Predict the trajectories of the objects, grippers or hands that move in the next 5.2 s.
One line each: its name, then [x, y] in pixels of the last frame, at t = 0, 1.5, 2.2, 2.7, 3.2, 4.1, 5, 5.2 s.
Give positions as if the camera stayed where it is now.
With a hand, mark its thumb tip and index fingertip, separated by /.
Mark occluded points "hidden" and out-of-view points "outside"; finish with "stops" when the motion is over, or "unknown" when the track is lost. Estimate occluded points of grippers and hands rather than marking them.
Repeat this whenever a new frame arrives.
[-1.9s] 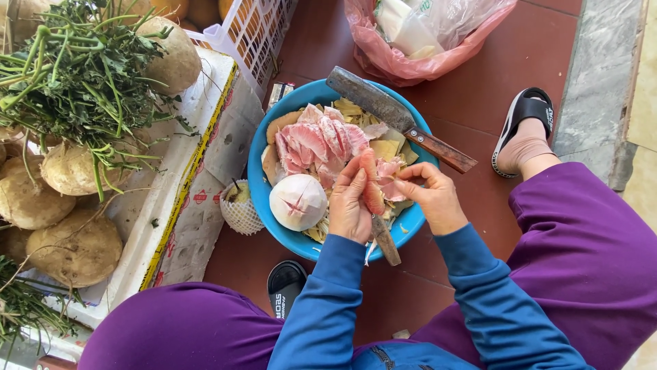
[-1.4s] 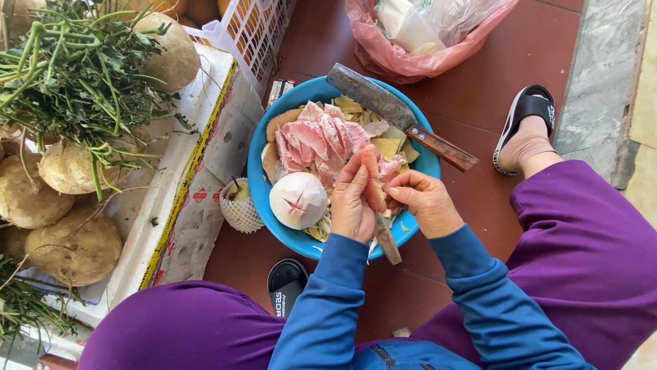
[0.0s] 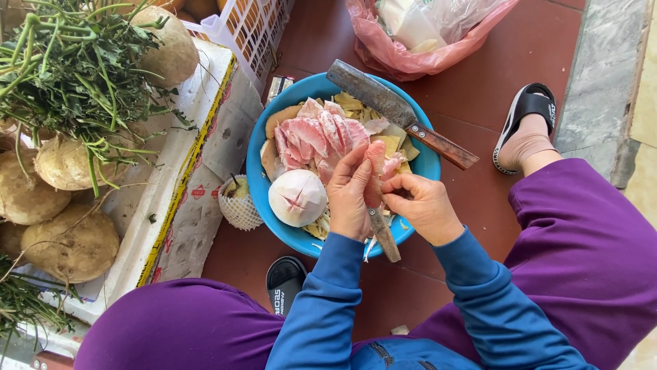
small wooden-handled knife: [380, 229] [380, 229] [393, 231] [375, 196] [449, 190] [411, 237] [462, 194] [459, 211]
pink pomelo segment: [374, 175] [359, 178] [368, 177] [365, 177] [362, 172] [363, 174] [404, 189] [396, 185]
left hand: [368, 163]/[361, 148] [329, 158]/[352, 147] [348, 149]/[367, 144] [345, 151]/[366, 139] [342, 133]/[364, 132] [338, 143]/[368, 131] [389, 151]/[412, 144] [379, 151]/[402, 138]
right hand: [385, 199]/[385, 195] [400, 180]/[398, 168] [386, 210]/[400, 178] [369, 206]/[376, 175] [439, 208]/[453, 152] [414, 270]/[413, 212] [464, 227]/[458, 180] [467, 247]/[461, 193]

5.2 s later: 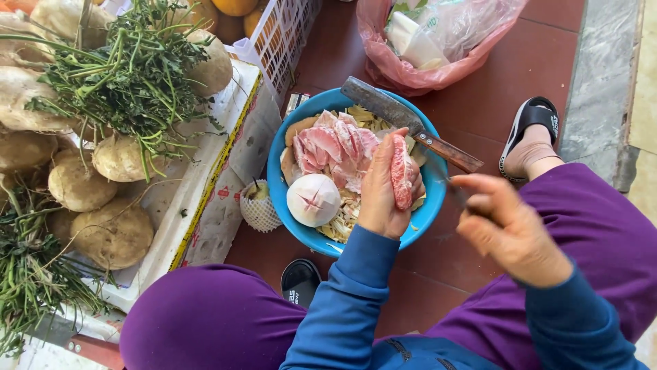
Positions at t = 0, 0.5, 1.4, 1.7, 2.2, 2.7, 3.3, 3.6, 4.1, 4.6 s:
small wooden-handled knife: [460, 195] [429, 222] [433, 202] [510, 175] [430, 211] [425, 205] [458, 210] [518, 181] [432, 215] [435, 202]
pink pomelo segment: [400, 172] [389, 159] [421, 176] [417, 179] [400, 166] [411, 169] [421, 183] [402, 178] [404, 174] [421, 185]
left hand: [384, 140]/[405, 129] [371, 136]/[389, 117] [413, 144]/[430, 132] [414, 147]/[433, 133] [381, 141]/[401, 122] [401, 152]/[405, 124] [412, 152]/[437, 134] [390, 145]/[420, 128] [395, 147]/[417, 127] [422, 163]/[434, 140]
right hand: [467, 227]/[461, 178] [431, 252]/[438, 189] [442, 231]/[434, 186] [511, 192]/[501, 146] [433, 244]/[446, 175] [430, 235]/[434, 173] [476, 217]/[447, 179] [529, 190]/[502, 146] [440, 247]/[444, 177] [438, 231]/[438, 174]

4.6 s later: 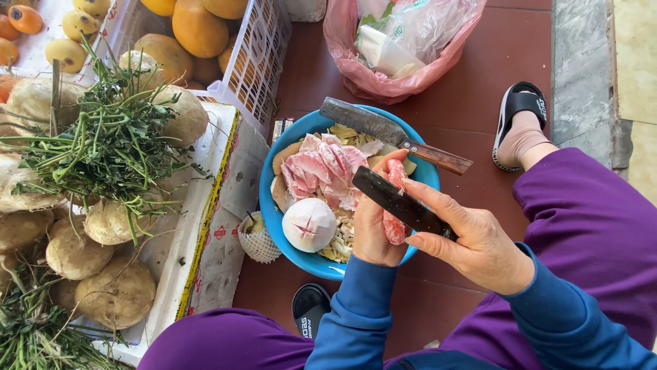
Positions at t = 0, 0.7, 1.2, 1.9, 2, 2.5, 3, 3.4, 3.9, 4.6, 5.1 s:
small wooden-handled knife: [416, 213] [452, 237] [415, 215] [429, 209] [439, 221] [472, 195] [378, 225] [389, 228] stops
pink pomelo segment: [394, 200] [382, 203] [388, 204] [394, 209] [397, 208] [382, 209] [351, 190] [350, 187] [490, 166] outside hidden
left hand: [391, 180]/[401, 154] [374, 172]/[400, 158] [379, 175]/[404, 155] [391, 179]/[420, 166] [392, 179]/[420, 167] [379, 181]/[401, 172] [332, 164]/[340, 151] [323, 165]/[335, 145] [362, 158]/[371, 138] [323, 138]/[336, 172] [374, 171]/[363, 151]
right hand: [417, 245]/[408, 188] [446, 236]/[421, 180] [421, 247]/[412, 187] [441, 233]/[421, 188] [447, 225]/[420, 185] [497, 194]/[442, 167] [371, 228]/[373, 209] [397, 187]/[398, 141] [510, 183]/[497, 144] outside outside

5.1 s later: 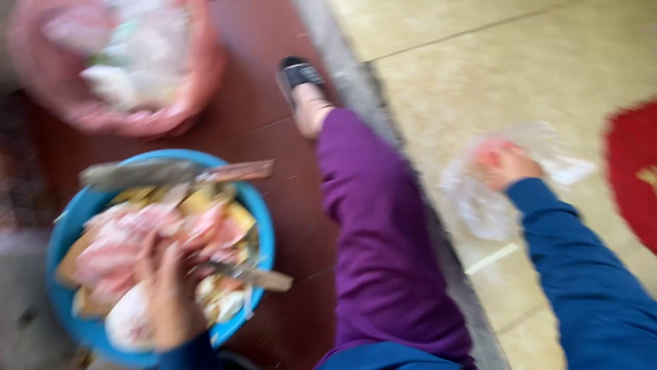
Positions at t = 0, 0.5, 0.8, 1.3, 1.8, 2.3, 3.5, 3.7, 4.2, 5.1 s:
small wooden-handled knife: [241, 273] [241, 273] [219, 281] [218, 279] [174, 279] [156, 350] [115, 350] [116, 344] [140, 290] outside
pink pomelo segment: hidden [85, 287] [94, 272] [108, 257] [92, 282] [80, 305] [156, 277] [160, 279] [160, 286] [164, 285]
left hand: [168, 252]/[152, 232] [79, 294]/[56, 295] [103, 280]/[85, 269] [110, 253]/[107, 265] [55, 282]/[51, 278] [35, 301]/[34, 296] [125, 270]/[135, 258] [125, 268]/[134, 255] [137, 275]/[151, 248] [136, 272]/[142, 249]
right hand: [483, 159]/[488, 156] [322, 190]/[314, 165] [253, 292]/[225, 262] [255, 296]/[228, 272] [211, 280]/[190, 250] [202, 340]/[171, 298] [188, 319]/[155, 277] [195, 305]/[163, 277] [199, 220]/[185, 209] [190, 309]/[155, 264]

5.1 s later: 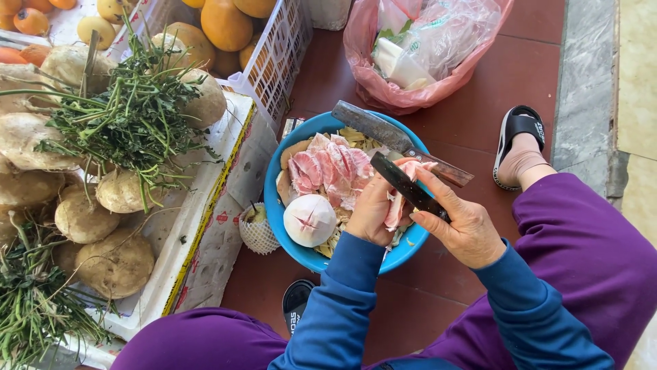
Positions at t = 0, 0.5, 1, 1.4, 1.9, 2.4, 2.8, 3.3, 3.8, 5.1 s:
small wooden-handled knife: [416, 193] [440, 207] [433, 193] [432, 189] [366, 231] [376, 218] stops
pink pomelo segment: [402, 190] [403, 196] [404, 206] [409, 230] [391, 188] [385, 180] [387, 182] [406, 189] [415, 176] [379, 179]
left hand: [399, 168]/[406, 158] [403, 172]/[414, 160] [406, 186]/[422, 177] [420, 211]/[437, 212] [382, 162]/[390, 163] [375, 160]/[377, 152] [375, 160]/[379, 155] [394, 167]/[403, 163] [421, 175]/[418, 159] [354, 161]/[372, 153]
right hand: [415, 218]/[420, 171] [447, 197]/[435, 170] [462, 186]/[444, 161] [450, 176]/[440, 157] [397, 195]/[400, 203] [394, 201]/[395, 199] [400, 202]/[399, 199] [420, 182]/[417, 179] [427, 175]/[422, 184] [406, 197]/[403, 195]

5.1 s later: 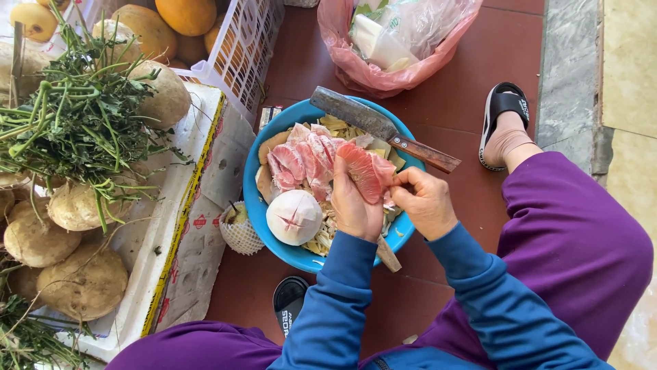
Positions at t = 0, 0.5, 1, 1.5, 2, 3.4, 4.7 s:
pink pomelo segment: [365, 173] [370, 174] [378, 179] [347, 171] [402, 170] [411, 171] [412, 171]
left hand: [338, 156]/[356, 145] [359, 151]/[361, 146] [371, 153]/[381, 146] [340, 151]/[341, 138] [391, 167]/[385, 149] [399, 175]/[399, 155] [418, 177]/[416, 160]
right hand: [394, 190]/[391, 187] [389, 184]/[396, 185] [415, 165]/[417, 164] [381, 191]/[386, 168] [423, 169]/[433, 139] [445, 157]/[442, 158] [425, 171]/[427, 168]

